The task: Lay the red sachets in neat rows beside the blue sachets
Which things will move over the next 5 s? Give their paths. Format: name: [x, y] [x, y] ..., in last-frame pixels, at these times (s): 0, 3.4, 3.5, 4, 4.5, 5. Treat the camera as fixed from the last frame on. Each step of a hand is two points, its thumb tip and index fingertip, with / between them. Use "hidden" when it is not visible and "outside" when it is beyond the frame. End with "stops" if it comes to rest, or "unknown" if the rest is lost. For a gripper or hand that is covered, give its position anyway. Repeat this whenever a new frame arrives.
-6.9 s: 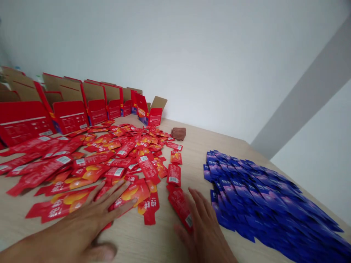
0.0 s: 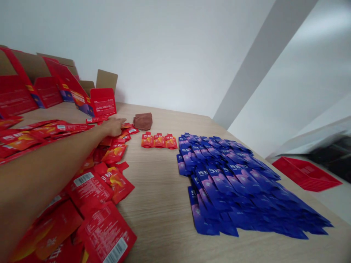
red sachet: hidden hidden hidden hidden [113, 155] [135, 169]
left hand: [120, 132]/[124, 120] [119, 162]/[119, 158] [118, 161]/[123, 157] [111, 154]/[114, 155] [108, 149]/[114, 150] [132, 180]/[134, 177]

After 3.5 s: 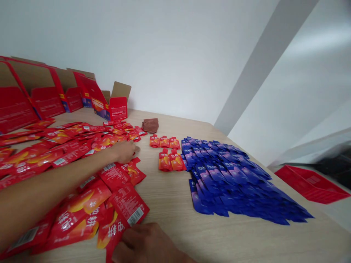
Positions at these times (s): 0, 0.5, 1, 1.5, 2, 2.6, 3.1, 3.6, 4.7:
red sachet: [131, 206] [131, 206] [131, 206] [131, 206] [131, 206] [128, 202] [181, 197] [181, 198] [181, 192]
red sachet: [133, 172] [133, 172] [133, 172] [133, 172] [133, 172] [138, 176] [136, 180] hidden [164, 188]
red sachet: hidden hidden [131, 148] [147, 161] [152, 160] stops
left hand: [132, 156]/[135, 153] [128, 149]/[129, 150] [127, 144]/[131, 145] [144, 170]/[145, 169] [147, 169]/[153, 166] [113, 186]/[140, 183] [123, 186]/[138, 181] unknown
right hand: outside/[114, 259] outside/[114, 260] outside/[114, 256] outside/[114, 259] outside/[114, 259] [128, 232]/[133, 217] [189, 206]/[184, 193] [178, 223]/[175, 206] [186, 213]/[179, 203]

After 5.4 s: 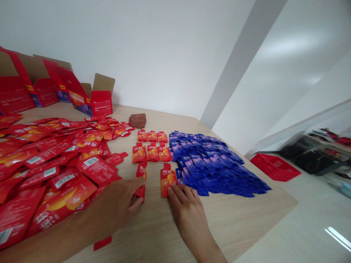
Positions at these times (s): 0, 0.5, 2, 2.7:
red sachet: [141, 183] [149, 182] [155, 182] [155, 182]
red sachet: [98, 169] [98, 169] [121, 163] [139, 186]
left hand: [139, 196]/[141, 194] [144, 194]/[150, 197] [131, 161]/[118, 163] [138, 205]/[143, 188]

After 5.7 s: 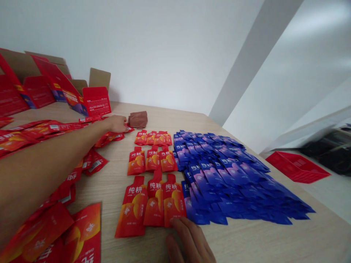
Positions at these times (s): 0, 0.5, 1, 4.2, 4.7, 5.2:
red sachet: [127, 129] [128, 132] [129, 135] [124, 140] stops

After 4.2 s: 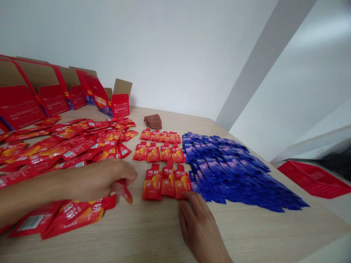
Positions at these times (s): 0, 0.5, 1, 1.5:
right hand: [185, 207]/[178, 209] [185, 207]/[177, 209] [184, 207]/[178, 210] [174, 215]/[168, 207]

